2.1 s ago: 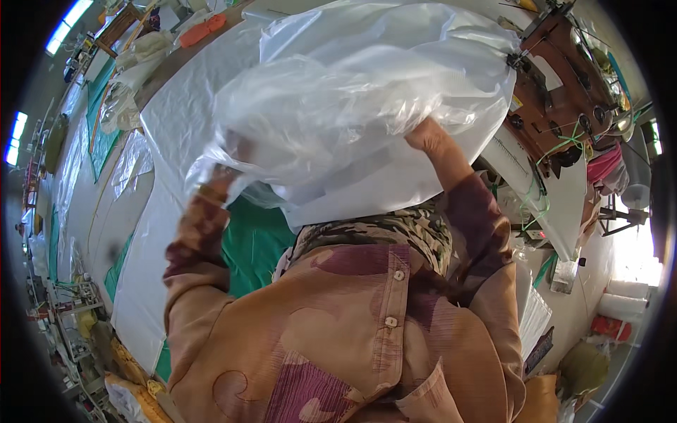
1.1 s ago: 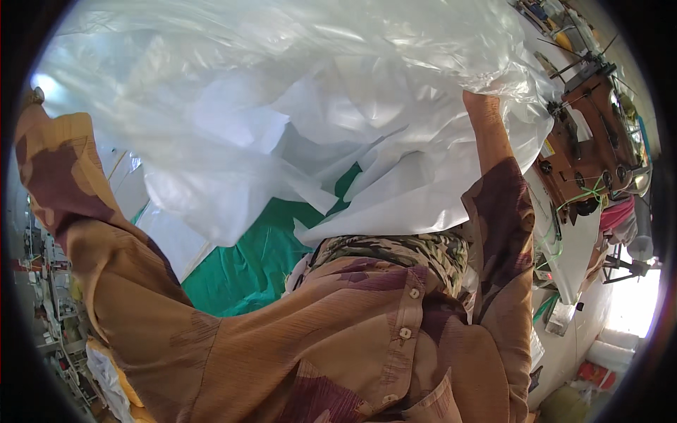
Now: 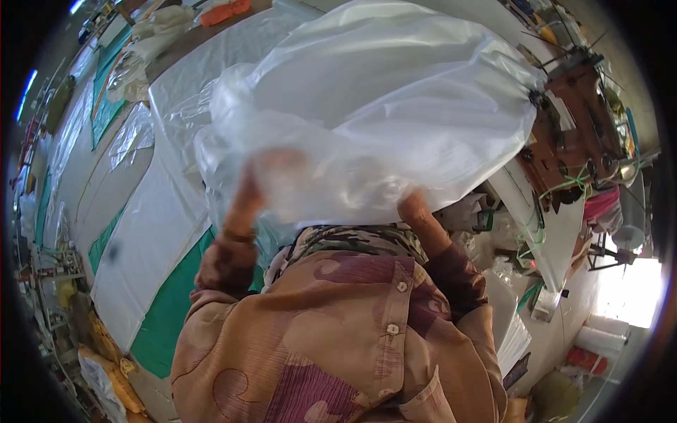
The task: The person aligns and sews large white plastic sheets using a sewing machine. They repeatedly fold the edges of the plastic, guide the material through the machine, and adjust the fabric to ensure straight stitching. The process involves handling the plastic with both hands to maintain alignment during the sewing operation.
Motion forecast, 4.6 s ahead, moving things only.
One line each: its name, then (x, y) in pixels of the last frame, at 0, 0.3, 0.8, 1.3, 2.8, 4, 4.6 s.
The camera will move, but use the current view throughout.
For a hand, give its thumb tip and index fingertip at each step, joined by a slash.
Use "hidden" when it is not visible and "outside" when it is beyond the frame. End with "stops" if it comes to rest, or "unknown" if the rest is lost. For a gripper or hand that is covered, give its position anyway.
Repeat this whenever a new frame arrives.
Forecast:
large white plastic sheet: (391, 100) (388, 100) (394, 115) (409, 124) (421, 140) (403, 142) (403, 139)
clear plastic film: (307, 169) (281, 152) (303, 175) (341, 191) (371, 209) (373, 185) (372, 180)
left hand: (291, 177)/(298, 152) (139, 147)/(135, 140) (77, 125)/(72, 116) (407, 209)/(412, 184) (399, 159)/(410, 121) (385, 201)/(379, 197) (383, 194)/(372, 197)
right hand: (387, 183)/(384, 174) (387, 208)/(374, 208) (430, 194)/(428, 179) (422, 221)/(408, 213) (386, 254)/(390, 254) (349, 236)/(353, 241) (330, 236)/(336, 240)

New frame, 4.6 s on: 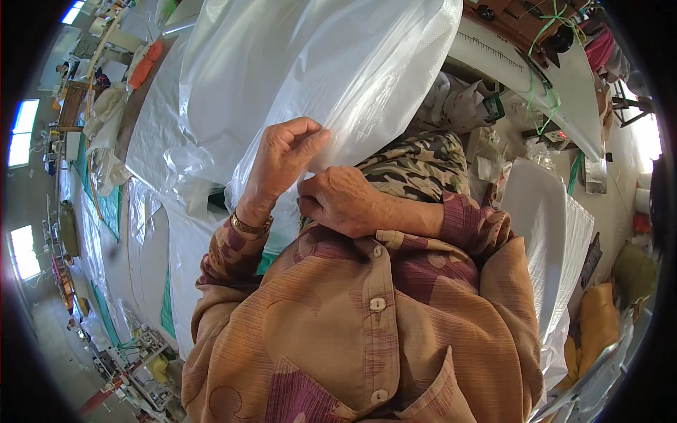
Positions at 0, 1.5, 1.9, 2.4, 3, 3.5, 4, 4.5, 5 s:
large white plastic sheet: (317, 69) (317, 62) (328, 75) (321, 80) (297, 75) (297, 76) (302, 75) outside (300, 65)
clear plastic film: (312, 127) (268, 145) (273, 124) (264, 135) (269, 192) (266, 198) (261, 218) (242, 201) (228, 187)
left hand: (327, 135)/(322, 143) (240, 84)/(239, 89) (225, 56)/(226, 64) (228, 61)/(229, 68) (334, 143)/(327, 149) (335, 147)/(341, 148) (295, 139)/(293, 142) (238, 29)/(273, 7) (333, 163)/(336, 157)
right hand: (302, 204)/(315, 204) (308, 108)/(315, 98) (329, 147)/(333, 137) (356, 191)/(360, 189) (283, 238)/(302, 215) (282, 249)/(292, 225) (304, 222)/(289, 197) (322, 59)/(333, 37) (343, 127)/(343, 124)

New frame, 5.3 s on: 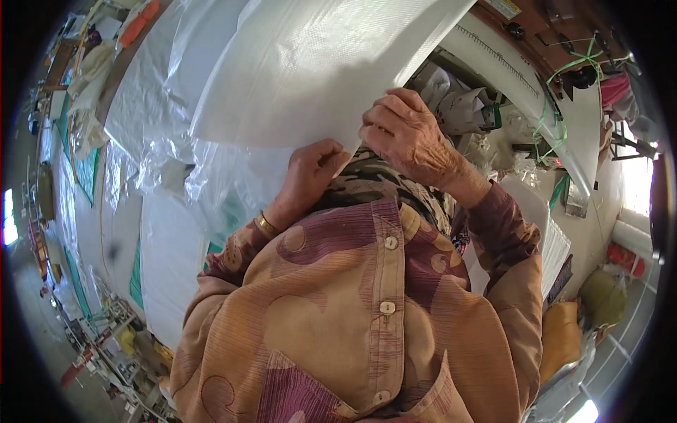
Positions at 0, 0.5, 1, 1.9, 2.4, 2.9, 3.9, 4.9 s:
large white plastic sheet: (307, 63) (307, 72) (305, 78) (323, 16) (334, 17) outside outside outside
clear plastic film: (233, 180) (237, 174) (240, 178) (233, 175) (230, 176) (211, 155) (208, 131) (221, 124)
left hand: (343, 156)/(340, 160) (344, 171)/(345, 174) (336, 167)/(338, 144) (327, 157)/(340, 140) (333, 159)/(350, 148) (369, 145)/(381, 136) outside outside
right hand: (375, 140)/(368, 134) (371, 153)/(365, 150) (364, 146)/(353, 136) (407, 82)/(419, 70) (447, 8)/outside outside outside outside

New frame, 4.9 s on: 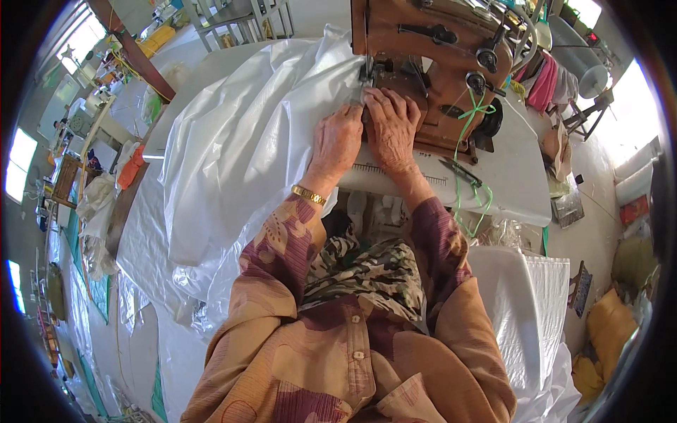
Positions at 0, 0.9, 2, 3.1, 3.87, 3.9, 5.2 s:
large white plastic sheet: (249, 137) (246, 158) (304, 205) (306, 246) (291, 244) (293, 244) (277, 185)
clear plastic film: (212, 280) (224, 279) (260, 217) (235, 212) (235, 212) (235, 212) (210, 191)
left hand: (356, 119)/(358, 111) (348, 184)/(344, 149) (229, 232)/(230, 207) (163, 293)/(159, 286) (105, 309)/(104, 309) (110, 309)/(109, 310) (290, 231)/(286, 212)
right hand: (371, 116)/(368, 93) (377, 121)/(371, 98) (455, 271)/(451, 258) (399, 327)/(434, 266) (541, 239)/(533, 235) (537, 243)/(531, 239) (231, 173)/(231, 148)

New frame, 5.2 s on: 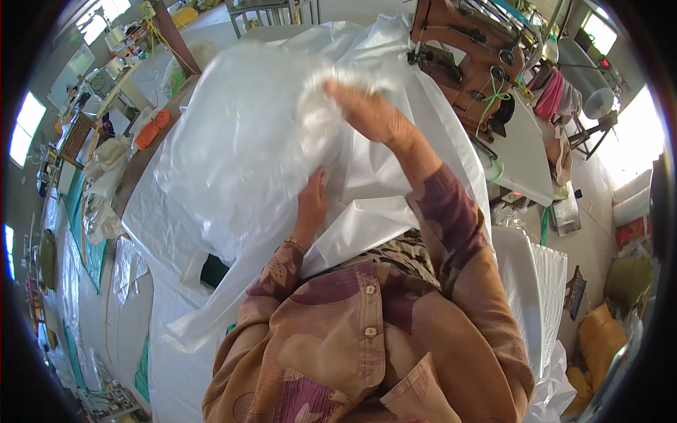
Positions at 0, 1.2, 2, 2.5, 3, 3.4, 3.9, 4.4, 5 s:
large white plastic sheet: (328, 137) (270, 113) (292, 74) (279, 116) (286, 138) (290, 134) (280, 113) (279, 138) (286, 159)
clear plastic film: (259, 137) (253, 204) (225, 163) (246, 180) (245, 170) (228, 161) (260, 113) (290, 178) (293, 170)
left hand: (325, 189)/(323, 171) (248, 161)/(238, 144) (248, 159)/(236, 138) (306, 211)/(306, 187) (292, 226)/(289, 223) (278, 144)/(281, 113) (201, 108)/(202, 114) (208, 135)/(210, 132) (280, 195)/(280, 187)
right hand: (322, 97)/(315, 85) (323, 140)/(330, 121) (317, 144)/(315, 124) (356, 156)/(379, 149) (359, 215)/(353, 214) (398, 221)/(401, 222) (373, 71)/(362, 73) (308, 265)/(294, 253) (337, 211)/(329, 205)

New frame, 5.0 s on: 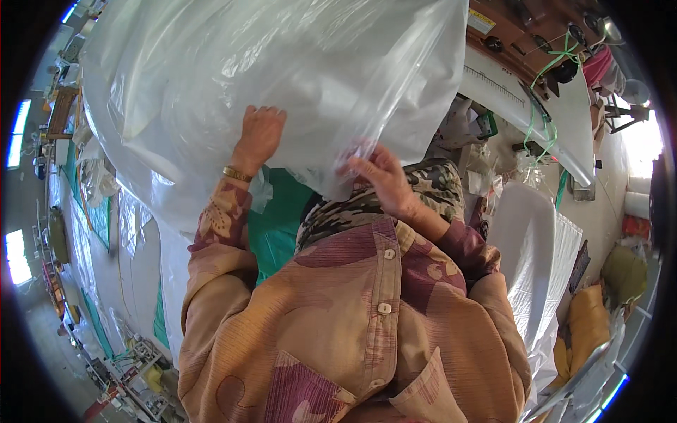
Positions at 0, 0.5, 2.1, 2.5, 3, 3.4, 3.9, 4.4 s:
large white plastic sheet: (286, 85) (285, 96) (285, 96) (285, 96) (280, 90) (263, 89) (260, 86) (271, 52)
clear plastic film: (296, 95) (302, 101) (313, 89) (314, 91) (314, 88) (301, 84) (297, 96) (303, 87)
left hand: (280, 129)/(279, 120) (337, 138)/(329, 144) (354, 129)/(337, 126) (387, 148)/(385, 146) (404, 160)/(399, 157) (400, 153)/(399, 152) (386, 155)/(385, 134) (392, 157)/(398, 134)
right hand: (353, 158)/(343, 147) (364, 166)/(360, 159) (366, 177)/(367, 178) (414, 146)/(421, 135) (390, 184)/(393, 181) (368, 215)/(383, 218) (398, 180)/(395, 176) (359, 118)/(357, 102)

